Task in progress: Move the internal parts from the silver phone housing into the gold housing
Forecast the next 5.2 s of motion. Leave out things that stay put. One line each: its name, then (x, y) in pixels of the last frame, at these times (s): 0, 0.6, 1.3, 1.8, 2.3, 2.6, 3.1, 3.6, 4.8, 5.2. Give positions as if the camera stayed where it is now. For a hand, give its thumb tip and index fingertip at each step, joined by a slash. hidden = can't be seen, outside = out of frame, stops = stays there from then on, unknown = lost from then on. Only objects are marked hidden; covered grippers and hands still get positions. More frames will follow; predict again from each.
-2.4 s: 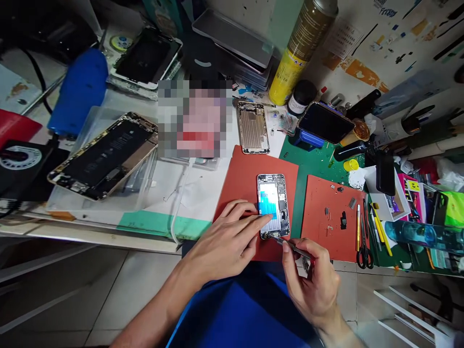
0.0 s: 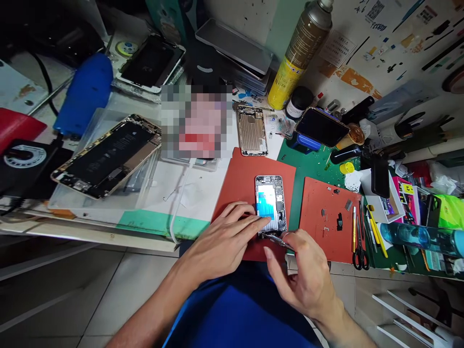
silver phone housing with blue adhesive strips: (270, 205) (270, 205) (270, 205) (270, 205) (270, 205) (270, 205) (270, 205) (270, 205) (268, 225) (275, 231)
silver precision screwdriver with red cap: (280, 242) (297, 237) (358, 274) (376, 285) (375, 281) (376, 283) (380, 275) (351, 231) (351, 237) (351, 237)
left hand: (247, 234)/(273, 220) (258, 235)/(265, 231) (294, 236)/(297, 239) (316, 223)/(314, 224) (306, 229)/(318, 223) (310, 228)/(321, 223) (313, 229)/(316, 224) (267, 248)/(266, 235) (248, 219)/(280, 209) (267, 232)/(300, 225)
right hand: (275, 249)/(276, 243) (301, 234)/(312, 235) (360, 269)/(369, 277) (378, 278)/(385, 287) (377, 277)/(384, 284) (378, 279)/(386, 284) (380, 272)/(385, 281) (350, 238)/(345, 231) (291, 252)/(277, 257) (292, 256)/(279, 270)

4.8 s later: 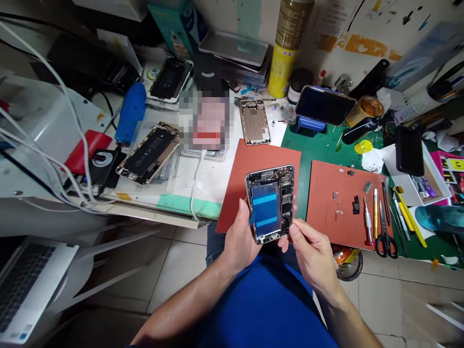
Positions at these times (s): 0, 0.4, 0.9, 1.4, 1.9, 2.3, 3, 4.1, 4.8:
silver phone housing with blue adhesive strips: (270, 204) (274, 206) (269, 202) (271, 204) (275, 205) (256, 193) (257, 187) (277, 201) (276, 203)
left hand: (242, 192)/(280, 187) (253, 198)/(296, 199) (246, 187)/(283, 188) (250, 189)/(287, 193) (256, 190)/(287, 192) (238, 180)/(267, 175) (241, 173)/(267, 168) (259, 182)/(300, 191) (257, 183)/(292, 188)
right hand: (291, 227)/(279, 232) (293, 231)/(281, 243) (281, 249)/(272, 239) (279, 248)/(268, 243) (280, 241)/(272, 247) (323, 228)/(314, 230) (338, 211)/(327, 210) (297, 234)/(286, 239) (297, 239)/(286, 237)

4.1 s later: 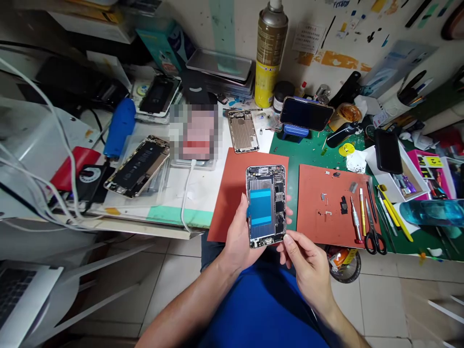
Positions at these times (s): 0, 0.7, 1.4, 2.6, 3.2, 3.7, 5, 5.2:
silver phone housing with blue adhesive strips: (266, 206) (265, 208) (267, 210) (272, 226) (268, 214) stops
silver precision screwdriver with red cap: (355, 219) (355, 219) (355, 219) (355, 219) (355, 219) (357, 214) (348, 210) (348, 209)
left hand: (246, 189)/(286, 195) (245, 190)/(279, 193) (249, 193)/(279, 195) (258, 205)/(279, 203) (267, 241)/(276, 212) (263, 248)/(274, 217) (247, 213)/(261, 206) (248, 215)/(260, 206)
right hand: (286, 237)/(277, 243) (286, 243)/(276, 241) (293, 241)/(289, 236) (289, 231)/(281, 237) (293, 220)/(286, 225) (353, 222)/(358, 223) (357, 217)/(353, 223) (358, 215)/(354, 220)

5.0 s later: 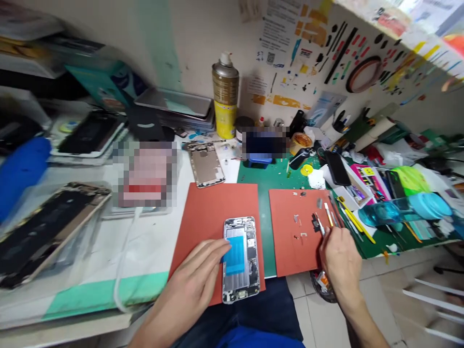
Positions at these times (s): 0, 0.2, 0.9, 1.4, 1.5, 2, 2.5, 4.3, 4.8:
silver precision screwdriver with red cap: (321, 227) (321, 226) (304, 238) (246, 199) (244, 203) (238, 205) (235, 213) (238, 213) (239, 210)
left hand: (216, 262)/(234, 248) (218, 264)/(232, 248) (214, 270)/(236, 258) (220, 267)/(236, 247) (221, 267)/(236, 246) (221, 266)/(238, 244) (222, 264)/(237, 253) unknown
right hand: (330, 233)/(328, 239) (330, 231)/(328, 237) (298, 240)/(304, 237) (240, 199)/(251, 179) (238, 204)/(249, 174) (234, 210)/(233, 191) (229, 216)/(225, 211) (234, 218)/(229, 211) (232, 217)/(230, 210)

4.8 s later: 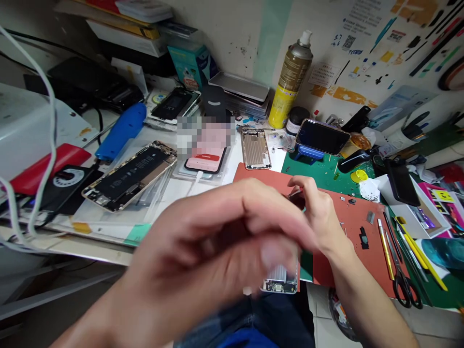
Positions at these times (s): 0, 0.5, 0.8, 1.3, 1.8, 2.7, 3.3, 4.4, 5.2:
silver precision screwdriver with red cap: (296, 193) (294, 196) (304, 190) (392, 175) (428, 179) (379, 177) (302, 198) (297, 201) (295, 202)
left hand: (281, 220)/(287, 234) (265, 217)/(269, 215) (271, 207)/(274, 205) (289, 190)/(285, 199) (325, 197)/(322, 204) (271, 211)/(274, 210) (267, 229)/(273, 230) stops
right hand: (285, 200)/(286, 191) (287, 197)/(287, 191) (299, 187)/(308, 179) (387, 163)/(412, 171) (436, 165)/(453, 171) (365, 168)/(390, 170) (291, 199)/(295, 196) (287, 201)/(290, 200) (286, 201)/(289, 200)

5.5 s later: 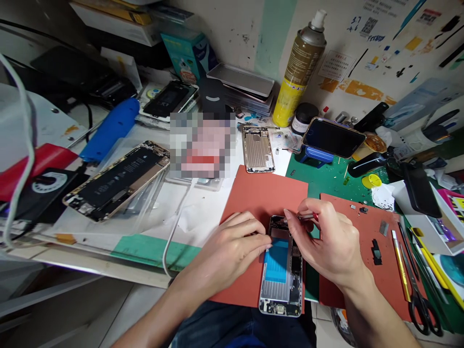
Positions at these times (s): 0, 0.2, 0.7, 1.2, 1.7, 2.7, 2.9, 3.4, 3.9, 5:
silver precision screwdriver with red cap: (304, 217) (299, 222) (297, 220) (294, 218) (299, 215) (291, 218) (291, 218) (297, 216) (301, 216) outside
left hand: (270, 244)/(274, 249) (269, 243)/(269, 254) (270, 245)/(271, 251) (269, 245)/(266, 253) (271, 245)/(269, 250) (267, 243)/(263, 255) (266, 242)/(263, 255) (268, 242)/(265, 253) (269, 243)/(271, 249) (314, 238)/(316, 239)
right hand: (292, 214)/(295, 214) (290, 219)/(290, 221) (288, 219)/(294, 220) (287, 221)/(291, 216) (288, 216)/(295, 214) (286, 223)/(287, 218) (286, 223)/(287, 219) (287, 222)/(288, 218) (293, 216)/(297, 208) outside

